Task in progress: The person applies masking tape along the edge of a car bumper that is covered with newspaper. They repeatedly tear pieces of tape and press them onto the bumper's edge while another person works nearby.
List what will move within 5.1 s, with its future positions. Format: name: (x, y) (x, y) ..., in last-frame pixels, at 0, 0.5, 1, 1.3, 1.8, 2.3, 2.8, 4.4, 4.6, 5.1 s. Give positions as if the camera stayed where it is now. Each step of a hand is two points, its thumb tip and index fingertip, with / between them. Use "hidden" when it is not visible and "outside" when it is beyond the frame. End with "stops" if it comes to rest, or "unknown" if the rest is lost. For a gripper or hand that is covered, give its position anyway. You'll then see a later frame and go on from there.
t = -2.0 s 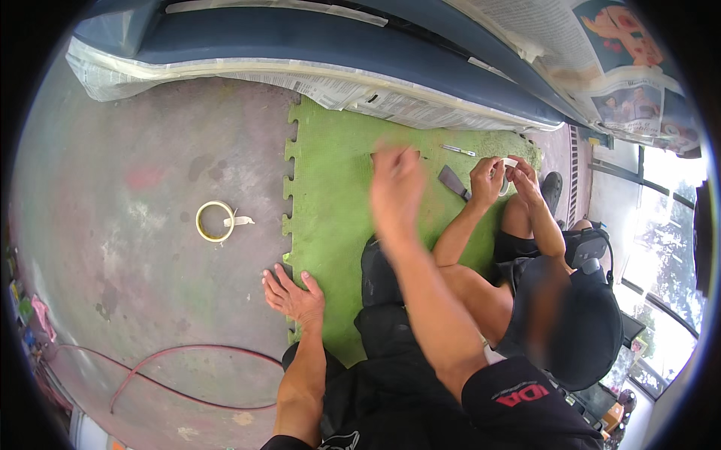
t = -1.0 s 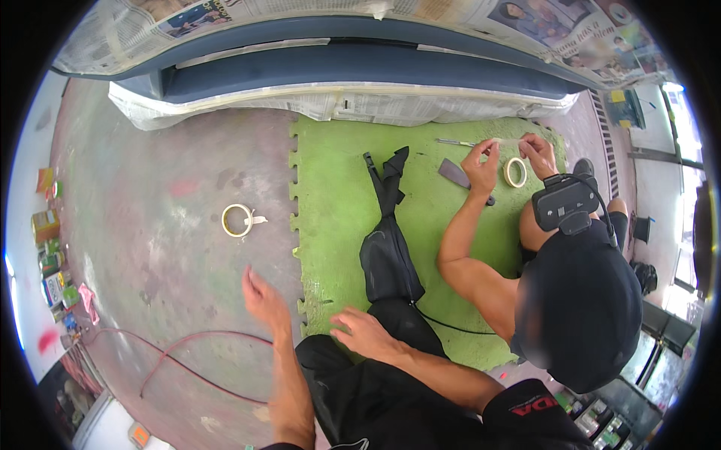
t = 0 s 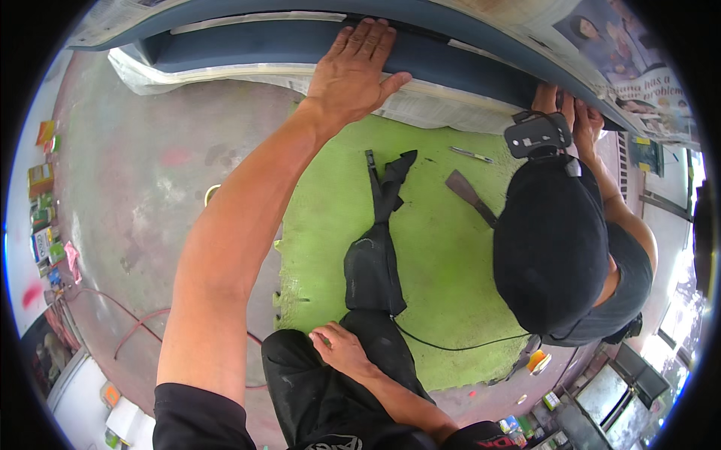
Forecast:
roll of masking tape: (214, 197) (214, 197) (214, 197) (214, 197) (214, 197) (214, 197) (226, 204) (265, 11) (276, 9) (281, 9)
left hand: (411, 75)/(393, 28) (409, 72)/(377, 34) (407, 44)/(362, 34) (373, 115)/(357, 105) (285, 381)/(270, 373) (258, 296)/(245, 284) (246, 209)/(239, 206) (315, 29)/(311, 17) (334, 20)/(322, 14) (343, 18)/(325, 18)
right hand: (314, 336)/(316, 333) (317, 335)/(318, 324) (318, 335)/(317, 327) (320, 328)/(320, 322) (295, 330)/(299, 322) (289, 300)/(292, 291) (343, 230)/(344, 227) (450, 52)/(447, 47) (459, 44)/(457, 44) (461, 45)/(463, 43)

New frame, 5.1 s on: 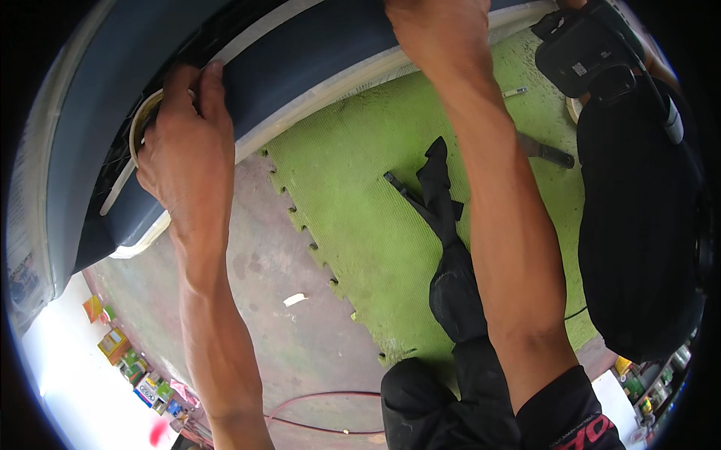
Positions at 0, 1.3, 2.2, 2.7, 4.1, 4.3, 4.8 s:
right hand: outside outside outside outside outside (329, 4)/outside (314, 12)/outside

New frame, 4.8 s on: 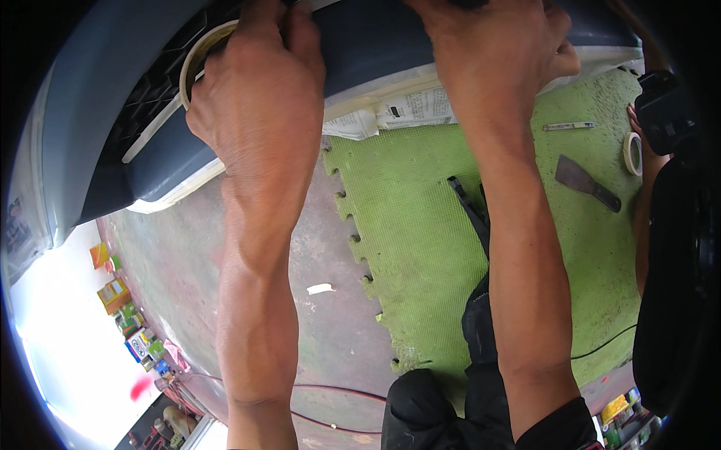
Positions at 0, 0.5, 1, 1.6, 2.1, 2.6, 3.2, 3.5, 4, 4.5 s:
roll of masking tape: (203, 60) (208, 58) hidden hidden hidden hidden hidden hidden hidden (175, 89)
left hand: (308, 10)/(275, 23) (306, 11)/(276, 22) (278, 10)/(251, 24) (290, 10)/(254, 16) (258, 19)/(243, 27) (292, 13)/(267, 23) (293, 15)/(268, 24) (288, 15)/(274, 29) (283, 32)/(259, 31) (273, 29)/(262, 28)
right hand: outside (454, 9)/outside (460, 11)/outside (451, 9)/outside (447, 18)/outside (435, 21)/outside (395, 29)/outside (342, 54)/(344, 5) (326, 76)/(312, 26) (320, 63)/(320, 13)

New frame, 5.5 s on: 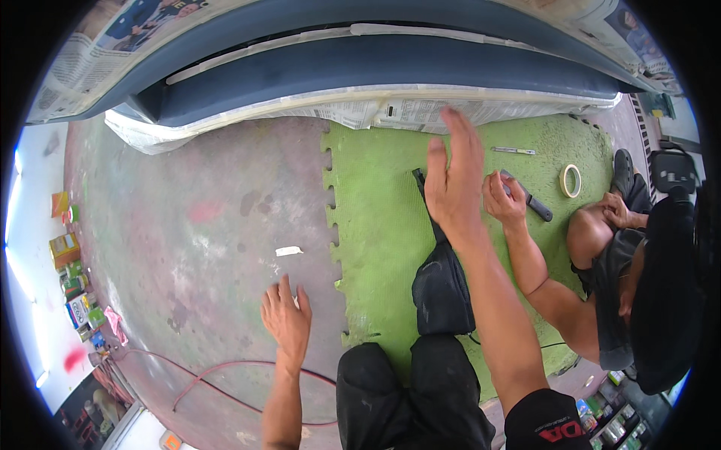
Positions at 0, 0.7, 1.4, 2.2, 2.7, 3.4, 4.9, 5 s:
strip of masking tape: (400, 30) (414, 30) (399, 31) (400, 30) (397, 28) (392, 29) (382, 29) (381, 29)
left hand: (297, 287)/(284, 272) (351, 33)/(335, 30) (346, 32)/(336, 33) (349, 35)/(331, 34) (354, 34)/(336, 32) (354, 44)/(349, 37) (310, 124)/(307, 121) (318, 105)/(313, 100)
right hand: (435, 139)/(446, 109) (388, 67)/(390, 39) (380, 69)/(376, 37) (378, 69)/(376, 35) (379, 68)/(384, 33) (376, 71)/(385, 35) (389, 71)/(399, 34) (390, 71)/(398, 34)

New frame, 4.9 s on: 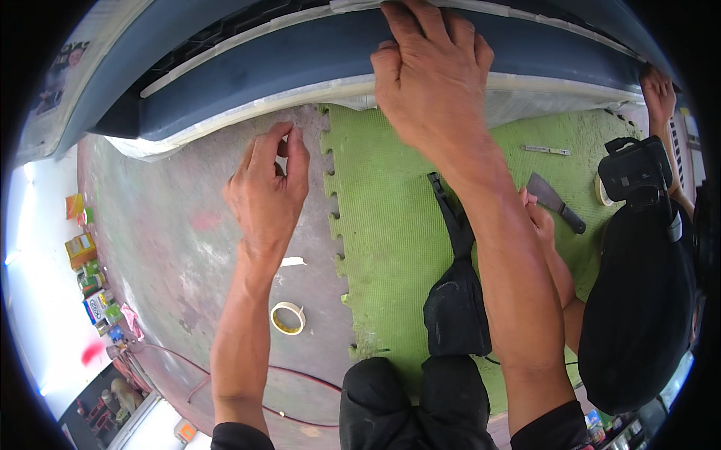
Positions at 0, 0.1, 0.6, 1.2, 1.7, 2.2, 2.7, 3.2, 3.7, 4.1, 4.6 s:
strip of masking tape: (374, 3) (372, 4) outside outside (393, 3) (390, 2) (388, 0) (376, 2) stops
left hand: (296, 128)/(292, 124) (302, 105)/(298, 99) (334, 6)/(319, 11) (328, 8)/(319, 16) (330, 8)/(322, 15) (331, 7)/(320, 12) (329, 7)/(321, 11) (313, 46)/(311, 31) (333, 47)/(344, 15) (340, 43)/(338, 14) (329, 42)/(340, 15)
right hand: (388, 56)/(397, 8) (389, 55)/(396, 8) (387, 53)/(390, 11) (379, 52)/(383, 6) (373, 56)/(372, 9) (386, 49)/(378, 11) (385, 50)/(367, 14) (382, 50)/(364, 15) (384, 50)/(365, 15) (381, 45)/(360, 9) (385, 49)/(369, 11)

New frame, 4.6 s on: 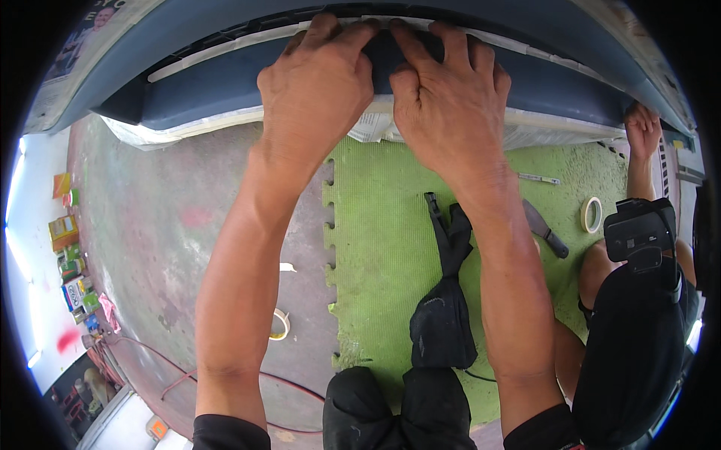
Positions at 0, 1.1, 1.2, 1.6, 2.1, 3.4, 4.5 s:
left hand: (352, 54)/(367, 28) (347, 58)/(364, 29) (349, 56)/(366, 28) (428, 63)/(415, 56) (469, 55)/(468, 51) (479, 50)/(477, 41) (416, 45)/(444, 23)
right hand: (407, 69)/(396, 29) (487, 209)/(491, 195) (472, 230)/(475, 219) (467, 304)/(472, 310) (621, 105)/(620, 112) (635, 91)/(631, 86) (472, 313)/(479, 306)

